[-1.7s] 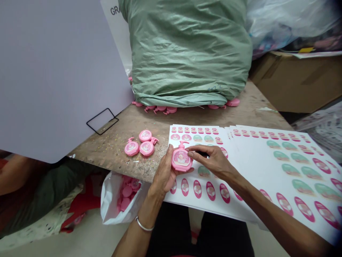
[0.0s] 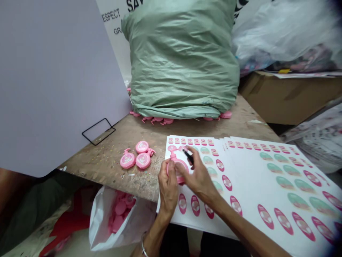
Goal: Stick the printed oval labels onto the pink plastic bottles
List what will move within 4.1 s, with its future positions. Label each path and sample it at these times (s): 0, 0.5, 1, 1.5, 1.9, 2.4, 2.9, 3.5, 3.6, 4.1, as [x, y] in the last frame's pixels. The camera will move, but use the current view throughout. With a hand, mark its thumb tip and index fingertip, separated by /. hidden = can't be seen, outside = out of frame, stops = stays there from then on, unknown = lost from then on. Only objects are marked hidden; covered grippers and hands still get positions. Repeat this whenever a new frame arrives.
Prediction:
pink plastic bottle: [178, 170] [152, 160] stops
pink plastic bottle: hidden hidden hidden [177, 168] [180, 159] [179, 155] [179, 154] [179, 156] [179, 155] [183, 164]
small black hand tool: [188, 156] [176, 128] [163, 128] [208, 144] [195, 145] [192, 146] [193, 148] [190, 143] [194, 140] [206, 163]
pink printed label: [162, 164] [153, 160] stops
pink printed label: [182, 148] [182, 148] [182, 148] [182, 148] [182, 148] [182, 148] [182, 147] [182, 144] [186, 141] [184, 162]
left hand: [172, 162]/[176, 161] [149, 152]/[148, 148] [151, 154]/[150, 144] [182, 165]/[181, 160] [182, 151]/[179, 151] [183, 148]/[180, 147] [181, 148]/[180, 147] [180, 148]/[179, 147] [179, 147]/[178, 147] [174, 151]/[185, 153]
right hand: [180, 161]/[187, 146] [177, 130]/[174, 127] [162, 129]/[162, 130] [206, 144]/[209, 152] [197, 145]/[196, 147] [195, 146]/[193, 147] [191, 147]/[193, 147] [189, 140]/[193, 146] [192, 137]/[194, 145] [193, 161]/[188, 157]

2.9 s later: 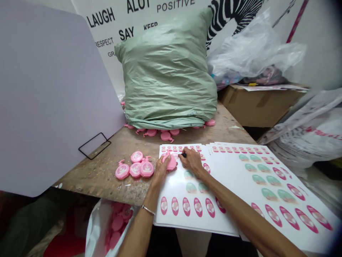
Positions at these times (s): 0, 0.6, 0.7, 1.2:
pink plastic bottle: [170, 162] [170, 163] [170, 163] [172, 170]
small black hand tool: [183, 155] [180, 151] [182, 148] [190, 167]
pink printed label: [174, 155] [173, 153] [176, 149] [173, 168]
left hand: [171, 156]/[171, 155] [170, 156]/[170, 155] [170, 156]/[169, 155] [164, 159]/[174, 160]
right hand: [181, 155]/[183, 155] [178, 148]/[182, 154] [180, 146]/[183, 152] [180, 166]/[177, 163]

